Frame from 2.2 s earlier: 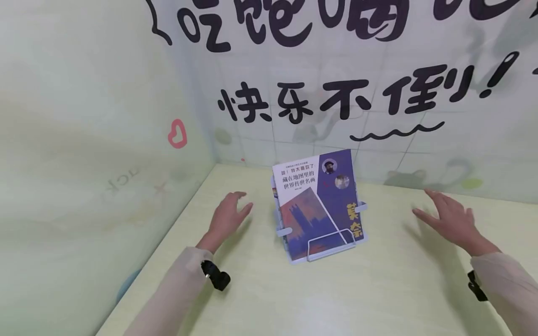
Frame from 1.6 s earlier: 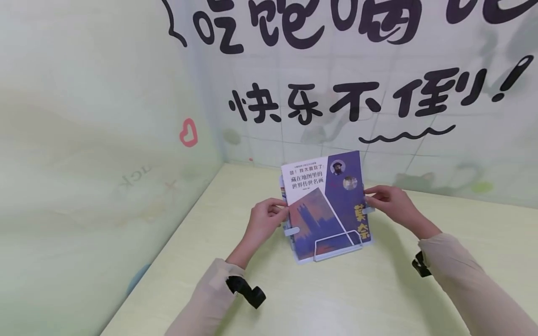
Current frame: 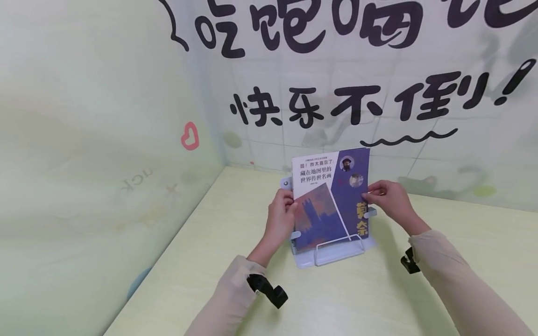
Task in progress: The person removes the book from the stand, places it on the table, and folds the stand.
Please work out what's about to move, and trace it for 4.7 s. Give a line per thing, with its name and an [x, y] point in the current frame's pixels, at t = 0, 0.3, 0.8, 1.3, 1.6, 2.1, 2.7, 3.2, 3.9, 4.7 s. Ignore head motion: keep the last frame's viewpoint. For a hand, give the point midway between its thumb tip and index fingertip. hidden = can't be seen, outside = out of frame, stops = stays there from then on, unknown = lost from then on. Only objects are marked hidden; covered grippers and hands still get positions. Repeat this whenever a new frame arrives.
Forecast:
purple and white art book: [330, 203] [330, 200] [333, 200] [333, 187] [336, 173] [364, 166] [430, 187] [476, 238] [482, 274] [486, 293]
left hand: [289, 199] [288, 198] [290, 195] [287, 186] [284, 176] [299, 169] [347, 186] [386, 222] [403, 260] [403, 275]
right hand: [358, 194] [358, 191] [358, 188] [363, 179] [367, 169] [397, 163] [469, 192] [516, 240] [515, 275] [502, 288]

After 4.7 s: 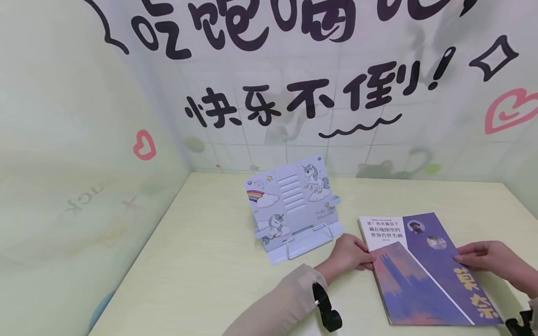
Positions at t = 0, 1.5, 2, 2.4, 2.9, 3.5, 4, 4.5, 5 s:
purple and white art book: [424, 265] [387, 276] stops
left hand: [365, 257] [340, 240] [314, 230] [283, 222] [249, 219] [246, 213] [248, 212] [253, 206] [258, 200]
right hand: [448, 255] [397, 223] [351, 204] [330, 193] [319, 179] [319, 177] [318, 179] [327, 181] [337, 186]

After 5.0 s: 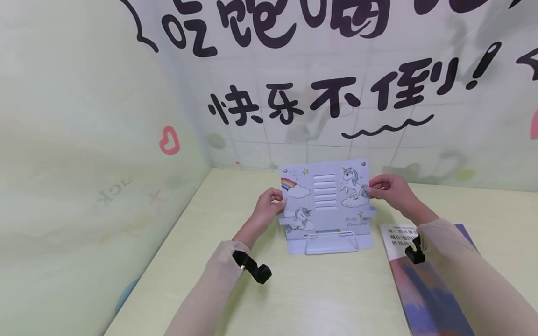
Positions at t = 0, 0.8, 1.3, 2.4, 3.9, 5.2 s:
light blue unicorn book stand: [326, 206] [332, 208] [332, 210] [328, 217] [328, 219] [330, 229]
left hand: [277, 199] [284, 194] [284, 202] [293, 225] [296, 227] [310, 240]
right hand: [360, 188] [370, 196] [366, 190] [348, 183] [339, 237] [348, 228]

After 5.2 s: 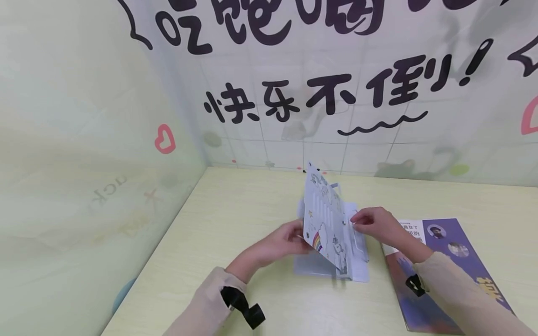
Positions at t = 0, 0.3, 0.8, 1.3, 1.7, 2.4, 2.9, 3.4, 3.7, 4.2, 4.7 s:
light blue unicorn book stand: [327, 226] [327, 226] [329, 225] [337, 223] [349, 224] [358, 224] stops
left hand: [307, 237] [289, 198] [301, 194] [323, 188] [344, 186] [349, 188] [304, 220] [309, 235] [314, 238] [318, 242] [318, 243]
right hand: [344, 225] [338, 237] [319, 253] [333, 250] [346, 250] [357, 250] stops

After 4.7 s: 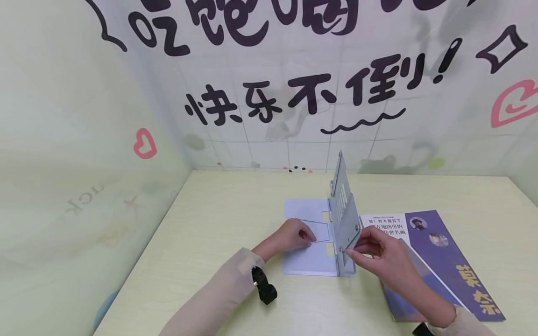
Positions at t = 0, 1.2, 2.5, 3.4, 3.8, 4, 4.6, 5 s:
light blue unicorn book stand: [341, 221] [332, 226] [302, 224] [300, 230] [301, 229] [300, 233] stops
left hand: [305, 242] [327, 189] [259, 217] [253, 232] stops
right hand: [343, 248] [331, 249] [280, 263] [274, 268] [280, 261] [301, 250] [337, 251] [337, 250]

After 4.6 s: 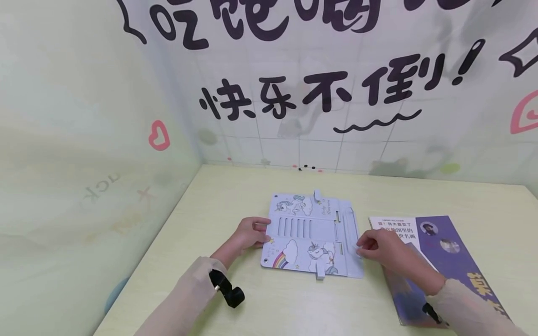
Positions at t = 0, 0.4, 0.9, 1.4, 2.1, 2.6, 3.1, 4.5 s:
left hand: [263, 229] [263, 230] [263, 230] [263, 230] [263, 230] [262, 219] [288, 193] [311, 195]
right hand: [349, 251] [349, 250] [347, 251] [342, 252] [339, 253] [337, 261] [320, 286] [318, 273]

